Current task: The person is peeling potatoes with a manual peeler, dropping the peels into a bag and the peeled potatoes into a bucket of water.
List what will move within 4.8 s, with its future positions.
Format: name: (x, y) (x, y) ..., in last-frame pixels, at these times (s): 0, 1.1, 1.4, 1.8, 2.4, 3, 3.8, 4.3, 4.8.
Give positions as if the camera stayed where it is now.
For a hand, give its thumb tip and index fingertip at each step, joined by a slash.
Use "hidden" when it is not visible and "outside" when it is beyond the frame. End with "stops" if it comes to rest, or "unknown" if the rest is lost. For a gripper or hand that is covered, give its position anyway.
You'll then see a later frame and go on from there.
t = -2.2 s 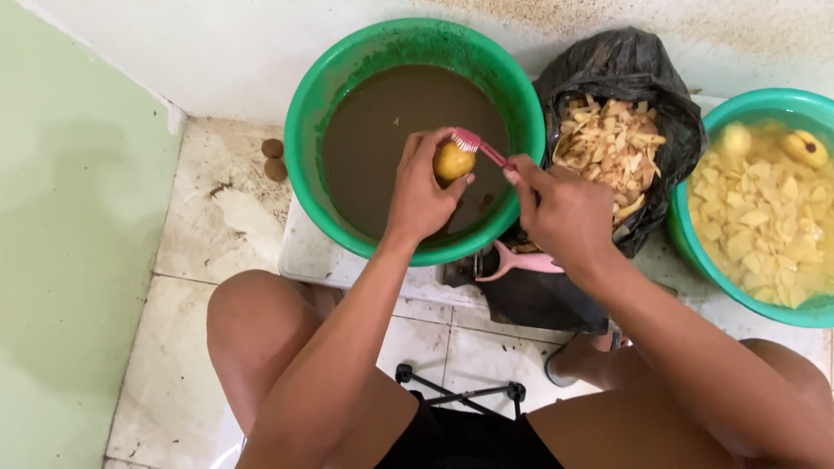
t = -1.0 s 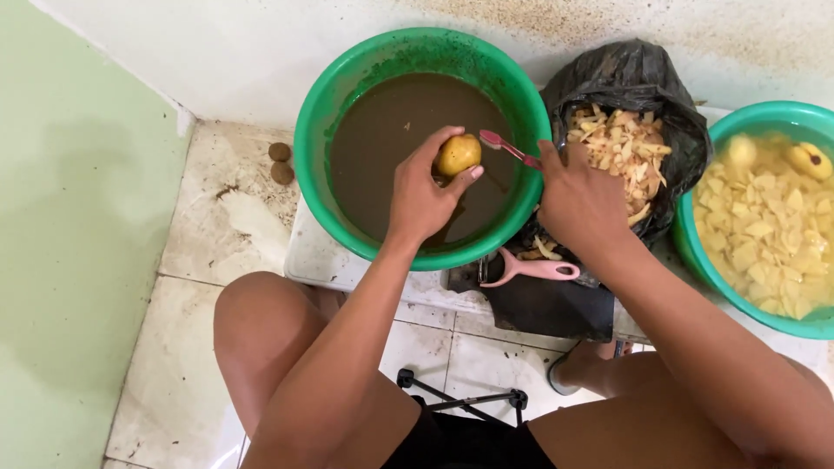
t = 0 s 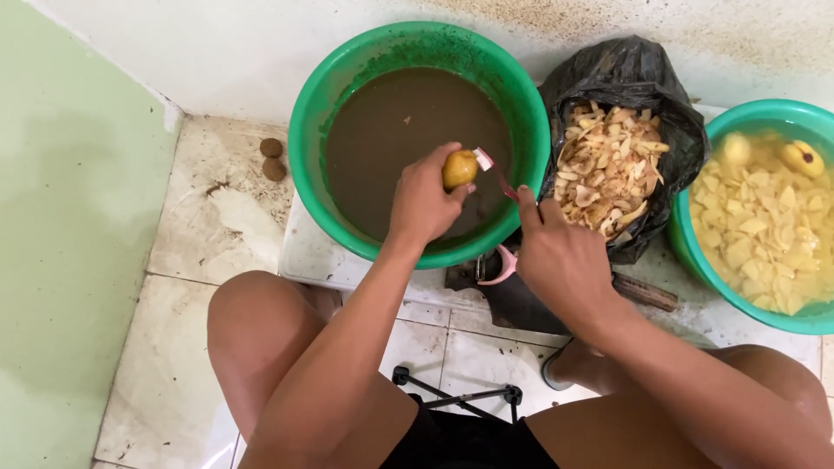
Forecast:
red toothbrush: (509, 191) (494, 183) (497, 186) (495, 188) (485, 196) (490, 189) (483, 198) stops
left hand: (469, 185)/(458, 146) (473, 193)/(456, 137) (472, 197)/(464, 140) (459, 186)/(457, 127) (469, 187)/(455, 134) (471, 198)/(458, 133) (462, 200)/(440, 136) (480, 209)/(453, 144) (477, 199)/(455, 146)
right hand: (543, 233)/(525, 190) (518, 223)/(504, 186) (516, 226)/(506, 189) (516, 230)/(507, 192) (509, 242)/(493, 201) (514, 230)/(502, 192) (508, 245)/(491, 204) (509, 235)/(495, 192) (510, 237)/(490, 195)

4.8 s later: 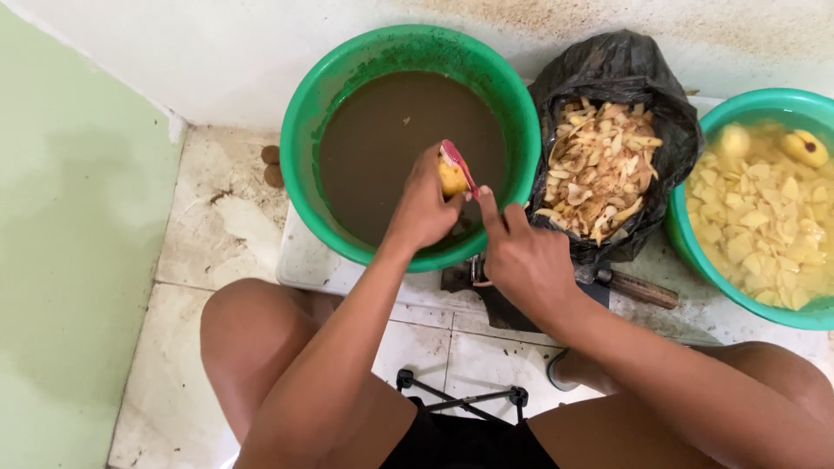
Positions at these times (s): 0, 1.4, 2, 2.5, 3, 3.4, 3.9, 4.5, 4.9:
yellow unpeeled potato: (451, 176) (436, 161) (431, 162) (434, 156) (427, 155) (434, 166) (424, 169) (451, 169) (439, 180)
red toothbrush: (473, 189) (483, 175) (483, 177) (488, 177) (491, 194) (489, 195) (489, 167) (493, 191) (487, 198)
left hand: (468, 196)/(445, 144) (462, 174)/(435, 129) (457, 184)/(435, 132) (457, 177)/(435, 125) (451, 174)/(428, 121) (455, 188)/(440, 135) (440, 187)/(430, 139) (468, 187)/(446, 135) (451, 206)/(437, 145)
right hand: (502, 234)/(481, 192) (507, 212)/(492, 176) (511, 214)/(492, 178) (513, 215)/(497, 178) (507, 213)/(501, 199) (501, 208)/(503, 199) (515, 197)/(499, 175) (517, 230)/(499, 191) (513, 233)/(496, 204)

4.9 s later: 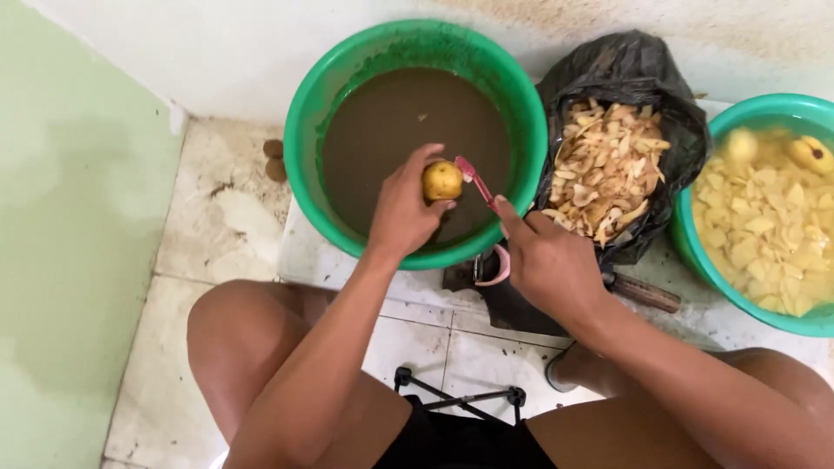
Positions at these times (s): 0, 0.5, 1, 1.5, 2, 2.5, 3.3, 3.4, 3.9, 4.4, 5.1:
yellow unpeeled potato: (442, 181) (441, 183) (451, 175) (454, 181) (455, 191) (453, 179) (453, 167) (458, 175) (451, 170) (435, 164) (431, 159)
red toothbrush: (490, 201) (489, 202) (498, 192) (496, 192) (491, 196) (493, 190) (490, 180) (488, 181) (490, 180) (484, 186) (473, 193)
left hand: (453, 207)/(441, 146) (452, 207)/(445, 158) (464, 202)/(459, 152) (463, 203)/(457, 158) (464, 215)/(452, 164) (464, 202)/(453, 154) (470, 187)/(453, 139) (471, 191)/(459, 149) (425, 143)/(450, 139) (422, 144)/(441, 158) (422, 139)/(437, 162)
right hand: (515, 236)/(499, 207) (516, 236)/(497, 204) (522, 229)/(507, 196) (522, 230)/(505, 198) (521, 231)/(499, 200) (522, 231)/(502, 202) (513, 213)/(494, 185) (516, 213)/(492, 180) (517, 216)/(497, 179) (508, 221)/(490, 186) (498, 228)/(480, 193)

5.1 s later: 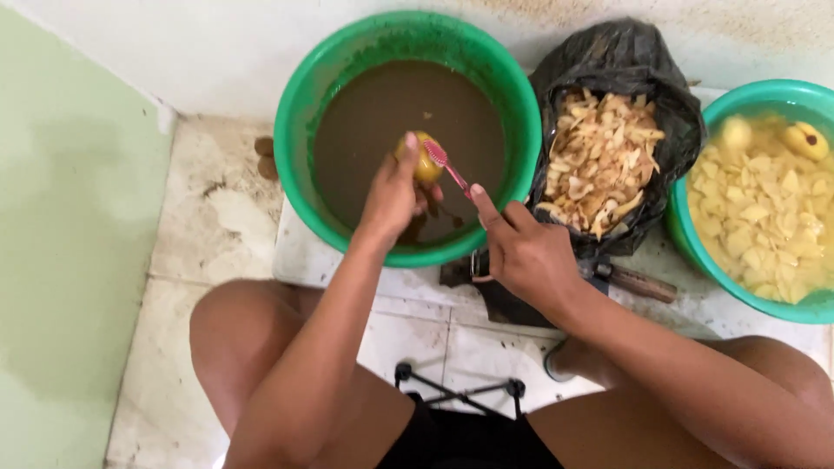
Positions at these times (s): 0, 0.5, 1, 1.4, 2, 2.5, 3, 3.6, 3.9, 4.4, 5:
yellow unpeeled potato: (421, 156) (414, 161) (415, 166) (416, 166) (419, 161) (426, 158) (415, 152) (423, 165) (427, 176) (409, 162) (428, 159)
red toothbrush: (465, 189) (464, 190) (466, 194) (468, 193) (469, 193) (476, 186) (468, 197) (471, 197) (474, 200) (471, 194) (483, 188)
left hand: (412, 136)/(428, 159) (409, 142)/(419, 168) (416, 150)/(413, 168) (418, 151)/(414, 164) (423, 152)/(413, 153) (446, 183)/(412, 131) (442, 177)/(408, 122) (446, 188)/(418, 141) (445, 203)/(423, 151) (433, 188)/(406, 135) (449, 184)/(427, 125)
right hand: (491, 225)/(472, 189) (491, 224)/(470, 192) (492, 231)/(471, 195) (490, 227)/(474, 192) (487, 235)/(476, 194) (497, 226)/(486, 184) (489, 250)/(475, 205) (493, 234)/(481, 195) (495, 234)/(482, 197) (495, 238)/(477, 202) (505, 235)/(491, 195)

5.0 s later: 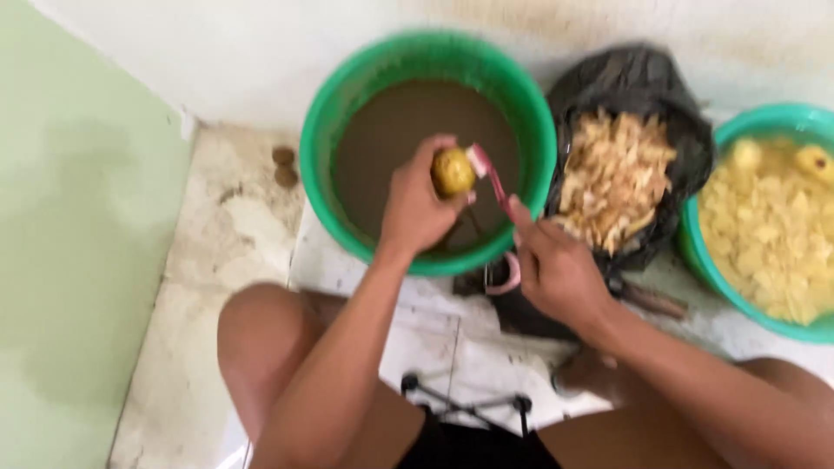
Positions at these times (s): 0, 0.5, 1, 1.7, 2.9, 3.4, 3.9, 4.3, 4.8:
yellow unpeeled potato: (452, 172) (446, 175) (458, 175) (478, 185) (480, 167) (479, 172) (436, 120) (424, 153) (391, 124)
red toothbrush: (503, 201) (496, 205) (497, 201) (512, 199) (518, 206) (515, 212) (573, 147) (532, 170) (521, 275)
left hand: (471, 196)/(452, 139) (466, 202)/(444, 147) (483, 199)/(455, 150) (499, 210)/(481, 158) (506, 188)/(470, 141) (498, 200)/(474, 147) (461, 148)/(441, 86) (435, 183)/(434, 125) (418, 144)/(387, 97)
right hand: (524, 247)/(511, 208) (517, 250)/(501, 211) (514, 240)/(499, 201) (524, 233)/(514, 198) (520, 222)/(507, 202) (527, 226)/(512, 208) (569, 189)/(576, 150) (547, 189)/(538, 165) (542, 287)/(538, 277)

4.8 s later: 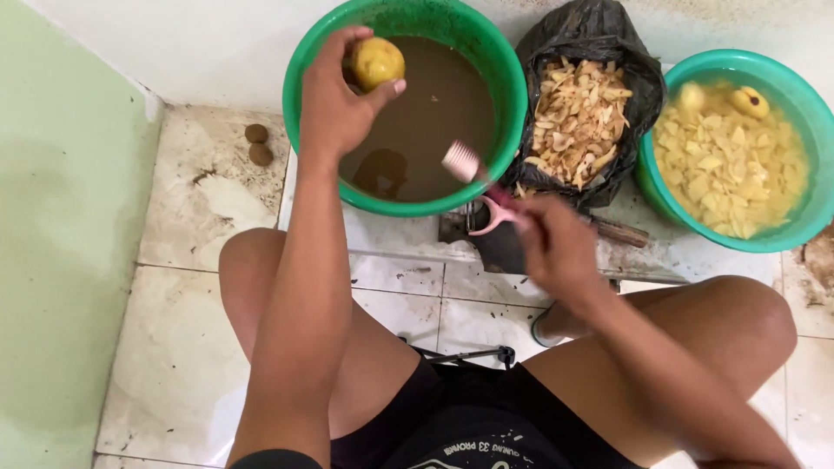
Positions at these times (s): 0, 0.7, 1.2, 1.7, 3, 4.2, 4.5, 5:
yellow unpeeled potato: (375, 64) (404, 84) (436, 79) (429, 80) (508, 122) (577, 119) (583, 112) (568, 123)
red toothbrush: (502, 197) (401, 232) (411, 234) stops
pink Y-shaped peeler: (507, 214) (507, 214) (511, 215) (511, 217) (618, 105) (641, 114) (619, 115) (610, 123)
left hand: (401, 84)/(371, 37) (428, 109)/(415, 50) (448, 111)/(445, 48) (430, 97)/(429, 41) (496, 112)/(509, 89) (571, 97)/(589, 91) (575, 86)/(601, 83) (554, 100)/(573, 103)
right hand: (520, 219)/(516, 211) (426, 237)/(416, 228) (541, 232)/(527, 205) (531, 226)/(522, 206) (611, 140)/(620, 112) (631, 138)/(633, 101) (612, 144)/(615, 102) (603, 150)/(606, 113)

